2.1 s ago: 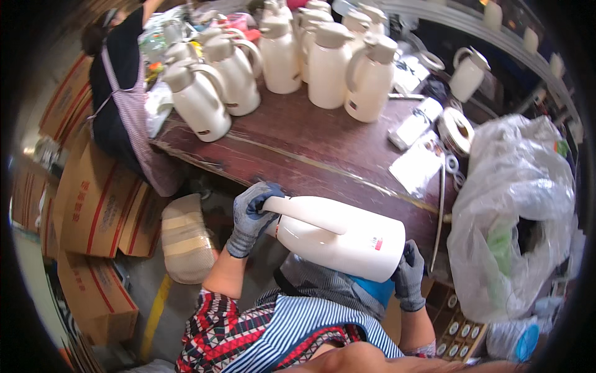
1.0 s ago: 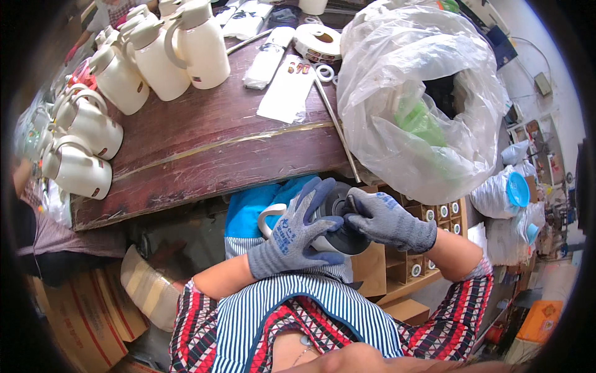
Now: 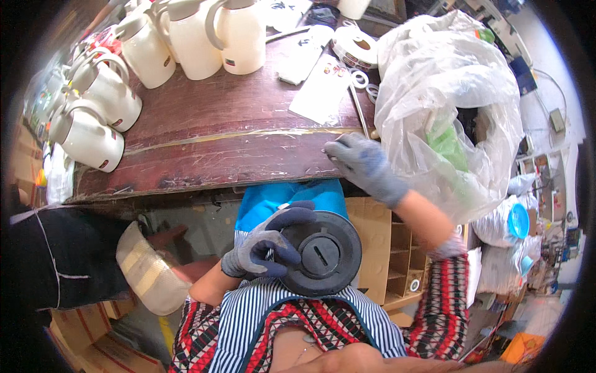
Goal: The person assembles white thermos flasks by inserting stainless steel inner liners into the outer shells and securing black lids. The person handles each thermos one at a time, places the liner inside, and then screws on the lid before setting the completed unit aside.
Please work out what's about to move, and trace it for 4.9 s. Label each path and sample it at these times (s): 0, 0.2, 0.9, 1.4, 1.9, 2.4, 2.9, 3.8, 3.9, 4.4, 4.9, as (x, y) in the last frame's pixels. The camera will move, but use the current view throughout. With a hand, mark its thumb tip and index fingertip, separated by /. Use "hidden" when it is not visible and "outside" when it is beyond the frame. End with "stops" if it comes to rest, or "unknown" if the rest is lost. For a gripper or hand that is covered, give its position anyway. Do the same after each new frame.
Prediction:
white thermos jug: (303, 247) (309, 247) (329, 253) (305, 211) (252, 213) (256, 214) (155, 166) (129, 143) (127, 141) (116, 131) (116, 131)
white thermos jug: (242, 36) (242, 36) (242, 36) (242, 36) (242, 36) (242, 36) (242, 36) (254, 31) (251, 39) (271, 207) (339, 205)
small metal ring key: (330, 154) (331, 151) (335, 143) (320, 166) (303, 192) (303, 187) hidden hidden hidden hidden hidden
round black base lid: (320, 254) (331, 249) (374, 262) (349, 180) (294, 195) (301, 199) hidden hidden hidden hidden hidden
left hand: (285, 280)/(298, 258) (300, 258)/(311, 224) (306, 226)/(299, 218) (244, 224)/(242, 215) (201, 199)/(199, 189) (203, 204)/(198, 195) (112, 147)/(120, 127) (205, 20)/(225, 8) (212, 22)/(229, 12) (219, 173)/(228, 155) (311, 184)/(332, 163)
right hand: (334, 161)/(329, 154) (336, 156)/(330, 142) (371, 265)/(371, 223) (343, 168)/(336, 142) (318, 204)/(307, 196) (305, 196)/(311, 192) (322, 153)/(320, 149) (334, 188)/(341, 164) (341, 208)/(348, 186) (420, 261)/(428, 257) (405, 286)/(414, 280)

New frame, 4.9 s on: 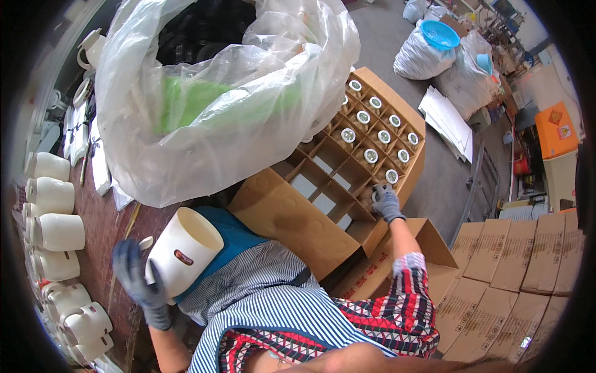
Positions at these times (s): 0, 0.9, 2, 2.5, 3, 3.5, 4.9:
white thermos jug: (182, 254) (175, 267) (231, 267) (239, 265) (243, 267) (242, 269) (185, 287)
silver thermos liner: (378, 195) (288, 217) hidden hidden hidden hidden (177, 288)
left hand: (151, 264)/(138, 244) (218, 273)/(168, 232) (171, 283)/(164, 270) (176, 279)/(170, 267) (180, 278)/(174, 265) (181, 280)/(175, 266) (178, 232)/(181, 223)
right hand: (373, 201)/(376, 186) (292, 244)/(296, 208) (259, 258)/(247, 220) (270, 255)/(254, 228) (278, 252)/(265, 238) (278, 261)/(266, 239) (222, 26)/(229, 14)

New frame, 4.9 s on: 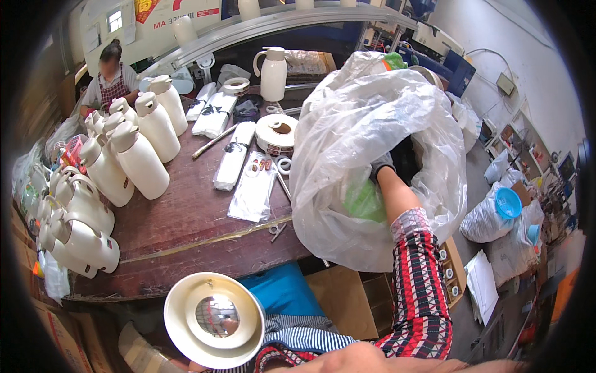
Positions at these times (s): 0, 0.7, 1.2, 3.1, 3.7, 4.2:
white thermos jug: (216, 319) (256, 358) (264, 356) (223, 311) (225, 321) (215, 314)
silver thermos liner: (217, 315) (259, 367) (269, 367) (235, 295) hidden hidden
round black base lid: hidden (233, 284) (217, 282) (213, 253) (220, 322) (217, 314)
left hand: (256, 275)/(259, 270) (231, 290)/(232, 286) (230, 293)/(234, 288) (175, 323)/(182, 317) (177, 304)/(188, 295) (151, 312)/(158, 305)
right hand: (359, 145)/(365, 137) (235, 266)/(219, 256) (226, 299)/(207, 278) (215, 268)/(210, 243) (257, 368)/(210, 331) (261, 371)/(208, 329)

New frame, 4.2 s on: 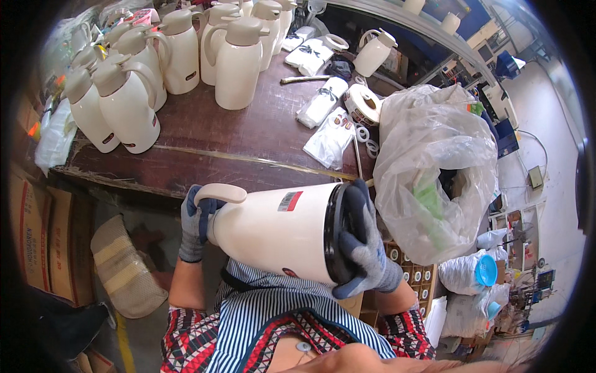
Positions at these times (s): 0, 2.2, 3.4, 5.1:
white thermos jug: (277, 231) (310, 243) (264, 231) (287, 227)
small metal ring key: (340, 183) (340, 183) (323, 214) (333, 190)
round black base lid: (341, 233) (359, 252) (311, 222) hidden
left hand: (208, 197)/(215, 194) (247, 221)/(243, 217) (209, 220)/(207, 217) (234, 219)/(229, 214)
right hand: (335, 305)/(332, 243) (362, 243)/(351, 225) (321, 214)/(320, 217) (312, 243)/(324, 208)

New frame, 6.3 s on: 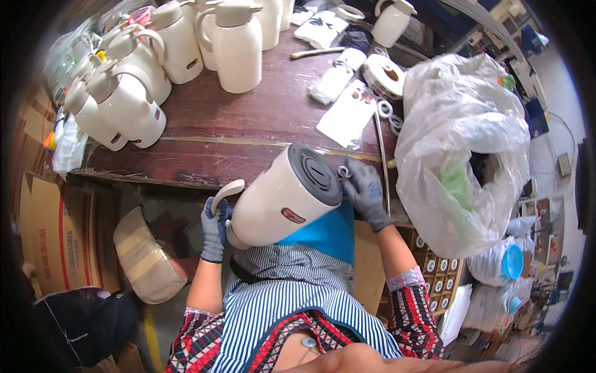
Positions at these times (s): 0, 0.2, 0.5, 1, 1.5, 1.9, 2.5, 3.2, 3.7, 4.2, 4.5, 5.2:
white thermos jug: (282, 199) (272, 202) (275, 211) (278, 209) (147, 147) (136, 127) (131, 102) stops
white thermos jug: (237, 51) (237, 51) (237, 51) (237, 51) (237, 51) (237, 51) (237, 51) (207, 93) (259, 204) (312, 220) stops
small metal ring key: (344, 172) (335, 176) (318, 185) hidden hidden hidden hidden hidden hidden hidden (371, 164) (371, 164)
silver thermos liner: hidden hidden hidden hidden hidden hidden hidden hidden hidden (436, 284) (405, 278) (375, 257)
round black base lid: (315, 174) (303, 181) (312, 191) hidden hidden hidden hidden hidden hidden hidden hidden hidden
left hand: (224, 201)/(223, 208) (217, 199)/(220, 198) (221, 198)/(227, 194) (219, 209)/(209, 193) (151, 105)/(151, 107) (136, 80)/(135, 82) (219, 23)/(212, 1) (166, 72)/(170, 36) (206, 209)/(210, 196) (384, 300)/(410, 245) (384, 303)/(412, 235) (352, 246)/(368, 200)
right hand: (342, 186)/(344, 162) (343, 203)/(342, 187) (328, 191)/(326, 177) (331, 214)/(330, 204) (329, 174)/(328, 170) (337, 169)/(337, 165) (345, 169)/(355, 153) (413, 268)/(422, 264) (404, 232)/(413, 226) (444, 284)/(460, 269) (450, 279)/(444, 258) (371, 277)/(381, 265)

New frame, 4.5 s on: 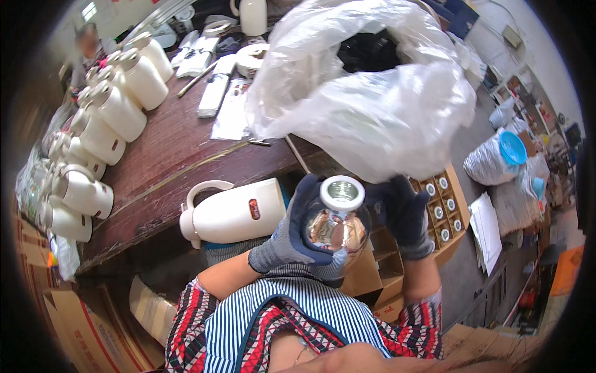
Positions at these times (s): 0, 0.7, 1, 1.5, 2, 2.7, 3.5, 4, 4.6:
white thermos jug: (237, 213) (237, 213) (247, 222) (263, 233) (276, 235) (278, 242) (279, 247) (269, 241) (214, 236)
silver thermos liner: (337, 224) (339, 219) (335, 215) (322, 213) hidden hidden hidden hidden (209, 231)
left hand: (332, 261)/(316, 177) (262, 218)/(251, 171) (199, 207)/(194, 191) (206, 216)/(204, 203) (222, 206)/(219, 191) (226, 215)/(224, 201) (230, 217)/(226, 198) (215, 222)/(214, 213) (229, 210)/(235, 203)
right hand: (393, 200)/(378, 182) (346, 241)/(351, 224) (362, 222)/(358, 217) (323, 229)/(321, 197) (314, 243)/(311, 207) (312, 250)/(305, 225) (316, 258)/(309, 238) (301, 237)/(292, 211) (356, 69)/(358, 60)

